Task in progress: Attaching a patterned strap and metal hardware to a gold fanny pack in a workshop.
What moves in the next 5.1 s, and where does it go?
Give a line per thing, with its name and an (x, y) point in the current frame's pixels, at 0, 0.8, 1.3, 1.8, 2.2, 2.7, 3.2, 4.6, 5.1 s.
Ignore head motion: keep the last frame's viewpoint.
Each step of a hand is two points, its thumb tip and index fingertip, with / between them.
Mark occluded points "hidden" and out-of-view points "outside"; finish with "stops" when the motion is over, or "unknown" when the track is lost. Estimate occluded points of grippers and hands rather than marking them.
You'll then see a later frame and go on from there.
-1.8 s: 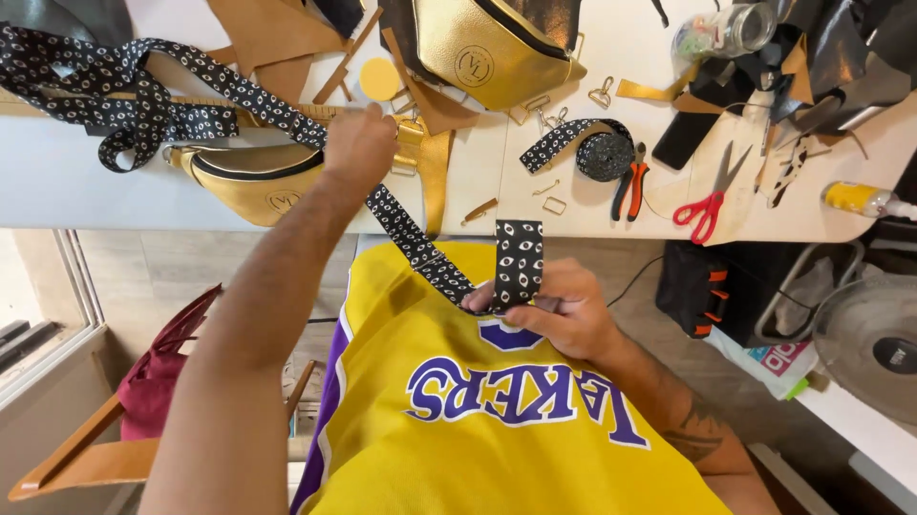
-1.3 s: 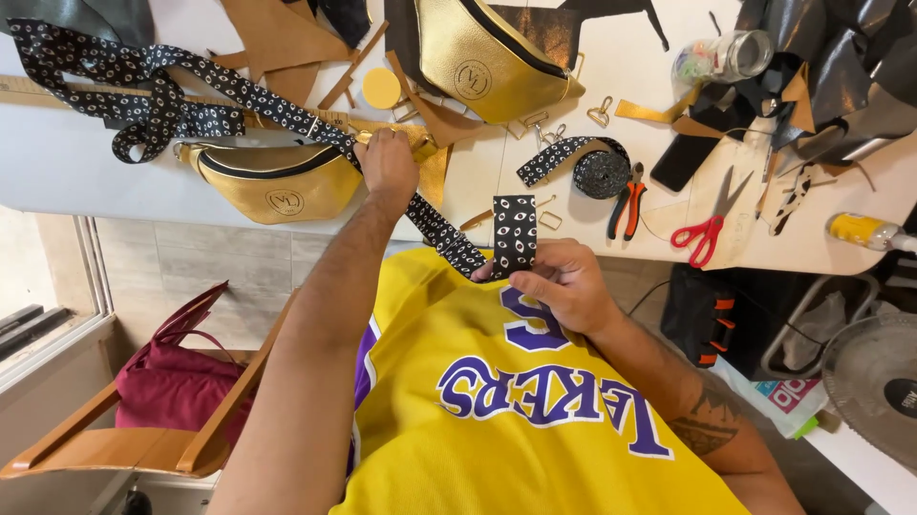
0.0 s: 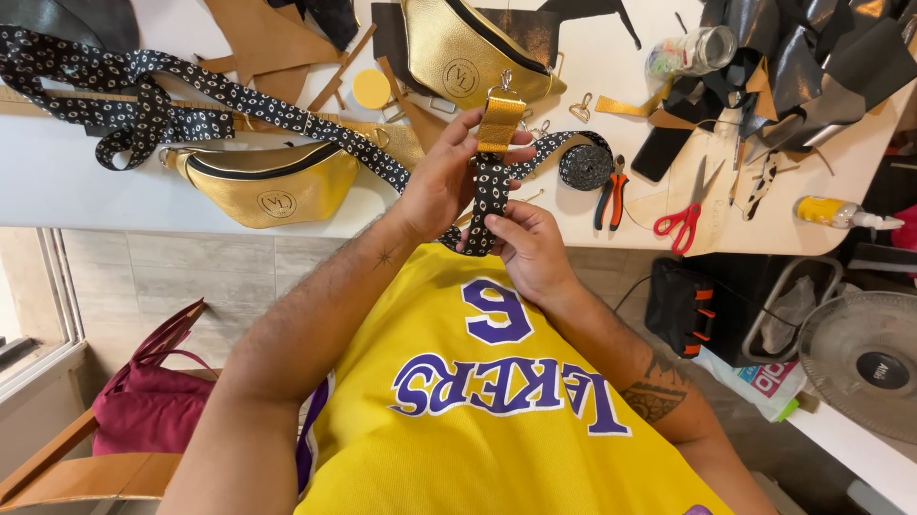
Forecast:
long black patterned strap: (351, 143) (388, 150) (357, 139) (351, 137) (343, 140) (341, 144) (368, 162) stops
gold leather tab with metal clasp: (500, 123) (533, 147) (546, 180) (507, 161) (509, 177) (519, 223) (503, 240) hidden (451, 240)
left hand: (472, 138)/(494, 108) (523, 169)/(535, 156) (527, 187)/(531, 175) (511, 191)/(508, 189) (496, 197)/(499, 198) (487, 230)/(501, 232) (483, 244)/(483, 244) (439, 208)/(434, 189) (441, 221)/(425, 190)
right hand: (479, 216)/(476, 218) (519, 189)/(512, 205) (529, 187)/(518, 200) (521, 190)/(510, 203) (547, 192)/(511, 200) (514, 220)/(510, 207) (539, 200)/(536, 189) (508, 206)/(508, 196) (529, 210)/(526, 203)

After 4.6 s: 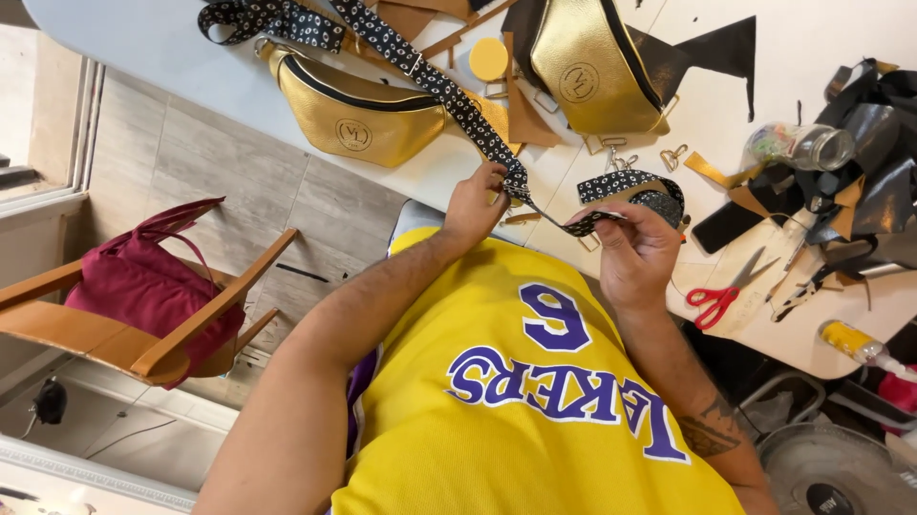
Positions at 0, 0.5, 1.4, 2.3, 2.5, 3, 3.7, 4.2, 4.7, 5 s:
long black patterned strap: (466, 114) (465, 122) (485, 140) (492, 125) (494, 124) (502, 109) (470, 80) (512, 94) (516, 100) (511, 102)
gold leather tab with metal clasp: hidden (502, 229) (503, 220) (516, 220) (524, 213) (513, 229) (524, 223) hidden hidden hidden
left hand: (504, 195)/(507, 174) (501, 208)/(497, 172) (502, 209)/(510, 175) (518, 186)/(520, 120) (540, 197)/(550, 112) (507, 130)/(495, 54) (483, 113)/(452, 34) (511, 137)/(518, 63) (535, 171)/(562, 114) (553, 174)/(582, 130)
right hand: (597, 219)/(599, 209) (621, 231)/(619, 222) (599, 272)/(592, 269) (547, 214)/(544, 212) (567, 200)/(561, 201) (560, 213)/(554, 214) (558, 227)/(545, 219) (613, 251)/(599, 241) (592, 204)/(601, 180) (575, 181)/(598, 166)

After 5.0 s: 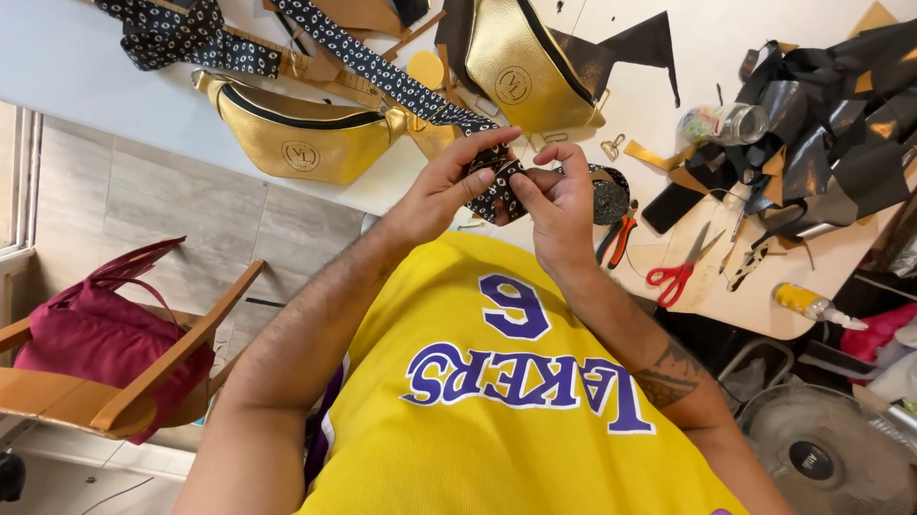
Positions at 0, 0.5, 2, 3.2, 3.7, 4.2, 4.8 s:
long black patterned strap: (444, 112) (423, 114) (444, 137) (447, 125) (444, 119) (433, 122) (430, 128)
left hand: (493, 174)/(513, 131) (480, 167)/(490, 129) (481, 206)/(474, 164) (468, 174)/(481, 154) (469, 170)/(475, 151) (465, 173)/(474, 166) (456, 181)/(463, 174)
right hand: (516, 179)/(535, 163) (492, 205)/(525, 184) (519, 204)/(507, 202) (536, 187)/(523, 187) (525, 178)/(522, 176) (490, 159)/(489, 158) (473, 167)/(478, 169)

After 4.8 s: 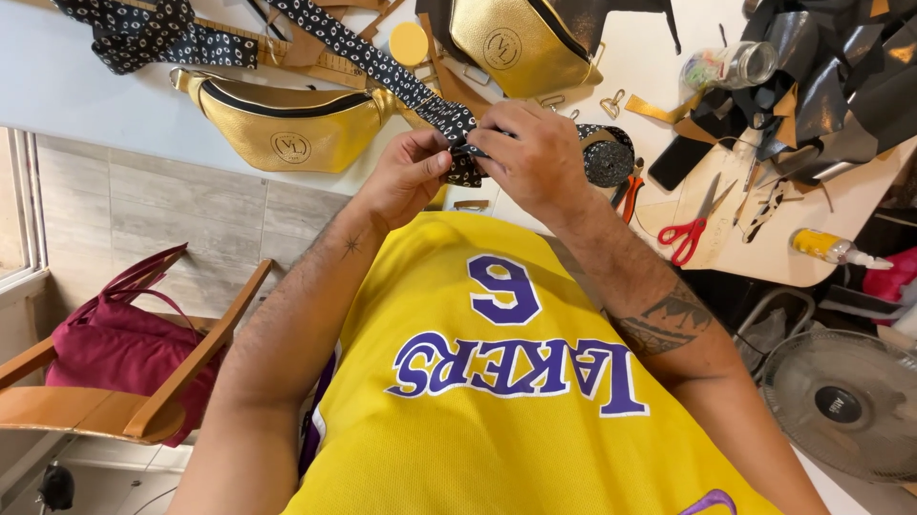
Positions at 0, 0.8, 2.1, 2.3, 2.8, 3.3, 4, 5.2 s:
long black patterned strap: (423, 103) (433, 102) (427, 103) (427, 103) (435, 102) (444, 93) (433, 89) (476, 109)
left hand: (455, 156)/(462, 149) (458, 155)/(462, 150) (460, 153)/(463, 146) (457, 150)/(455, 157) (483, 157)/(471, 159) (493, 155)/(476, 143) (494, 143)/(473, 136) (400, 47)/(428, 37)
right hand: (471, 140)/(476, 141) (479, 142)/(476, 143) (480, 143)/(487, 153) (477, 145)/(490, 154) (477, 148)/(482, 154) (494, 158)/(496, 163) (489, 154)/(478, 148) (569, 162)/(546, 152)

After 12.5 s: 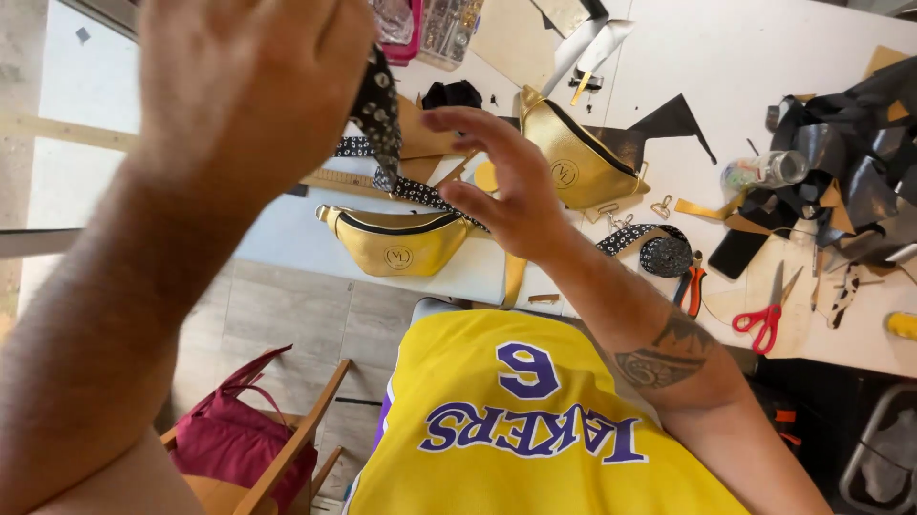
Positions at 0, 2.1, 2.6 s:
long black patterned strap: (378, 114) (365, 181) (340, 172)
right hand: (439, 184)/(432, 119) (559, 228)/(572, 215) (546, 184)/(554, 196)

